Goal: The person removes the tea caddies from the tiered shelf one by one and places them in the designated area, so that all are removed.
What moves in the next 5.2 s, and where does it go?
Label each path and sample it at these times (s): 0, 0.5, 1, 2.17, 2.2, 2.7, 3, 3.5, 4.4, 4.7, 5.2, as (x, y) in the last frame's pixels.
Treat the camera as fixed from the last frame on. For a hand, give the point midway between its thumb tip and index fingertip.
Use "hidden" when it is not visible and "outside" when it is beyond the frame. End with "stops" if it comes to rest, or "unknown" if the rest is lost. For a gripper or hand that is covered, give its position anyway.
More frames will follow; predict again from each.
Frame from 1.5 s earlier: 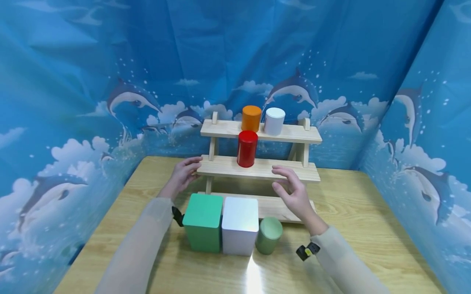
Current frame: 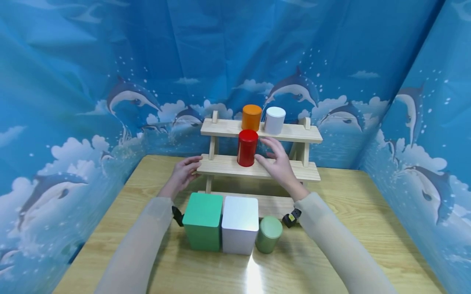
red cylindrical tea caddy: (247, 148) (247, 148) (247, 148) (249, 152) (250, 152) (253, 155) (256, 157) (262, 160) (271, 166) (275, 169) (280, 174)
right hand: (258, 147) (251, 141) (246, 142) (248, 147) (248, 147) (252, 150) (256, 152) (263, 155) (274, 162) (278, 165) (284, 172)

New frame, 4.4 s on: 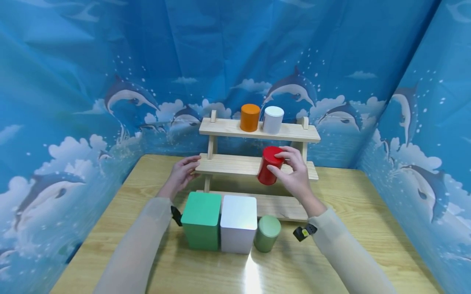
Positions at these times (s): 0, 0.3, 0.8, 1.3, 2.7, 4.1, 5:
red cylindrical tea caddy: (270, 165) (274, 168) (279, 173) (285, 177) (298, 208) (291, 233) (290, 235)
right hand: (272, 161) (277, 165) (282, 171) (290, 176) (303, 207) (295, 234) (293, 238)

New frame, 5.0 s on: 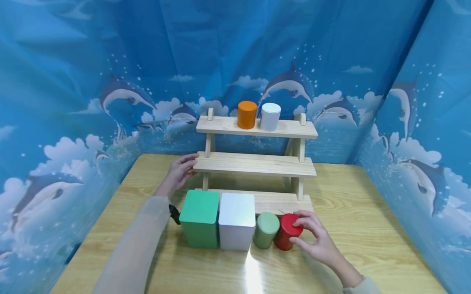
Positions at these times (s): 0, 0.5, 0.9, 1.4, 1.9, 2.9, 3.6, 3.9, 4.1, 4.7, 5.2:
right hand: (292, 233) (296, 226) (300, 218) (302, 205) (302, 191) (292, 162) (287, 139) (286, 130) (284, 126) (278, 116) (273, 110)

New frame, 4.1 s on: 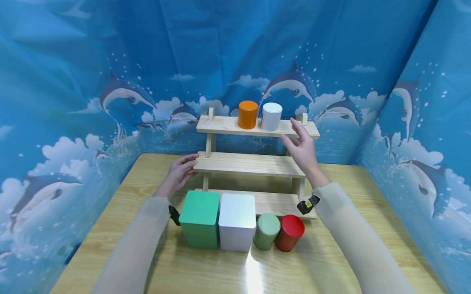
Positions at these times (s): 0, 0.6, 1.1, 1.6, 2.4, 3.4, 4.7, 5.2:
white cylindrical tea caddy: (271, 117) (271, 117) (271, 117) (271, 117) (270, 118) (272, 128) (275, 152) (278, 161)
right hand: (286, 126) (279, 117) (274, 110) (269, 109) (267, 113) (271, 124) (274, 150) (279, 161)

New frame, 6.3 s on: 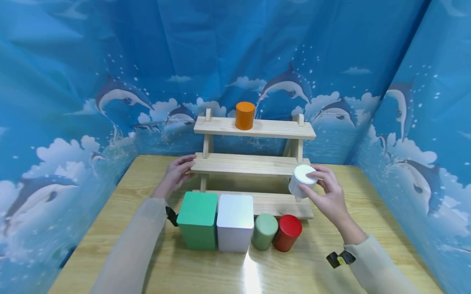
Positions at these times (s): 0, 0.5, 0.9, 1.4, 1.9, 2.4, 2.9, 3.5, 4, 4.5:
white cylindrical tea caddy: (302, 181) (312, 194) (316, 206) (316, 220) (312, 230) (309, 236) stops
right hand: (306, 183) (315, 197) (320, 208) (318, 223) (313, 233) (309, 239) (309, 239) (315, 233) (318, 222) (316, 210)

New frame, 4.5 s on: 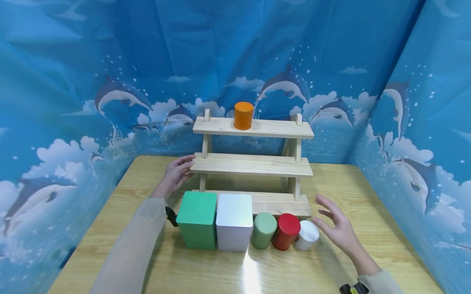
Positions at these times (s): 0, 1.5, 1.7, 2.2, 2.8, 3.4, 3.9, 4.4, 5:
right hand: (314, 209) (294, 174) (289, 169) (275, 160) (263, 145) (257, 130) (250, 119) (247, 114) (242, 110)

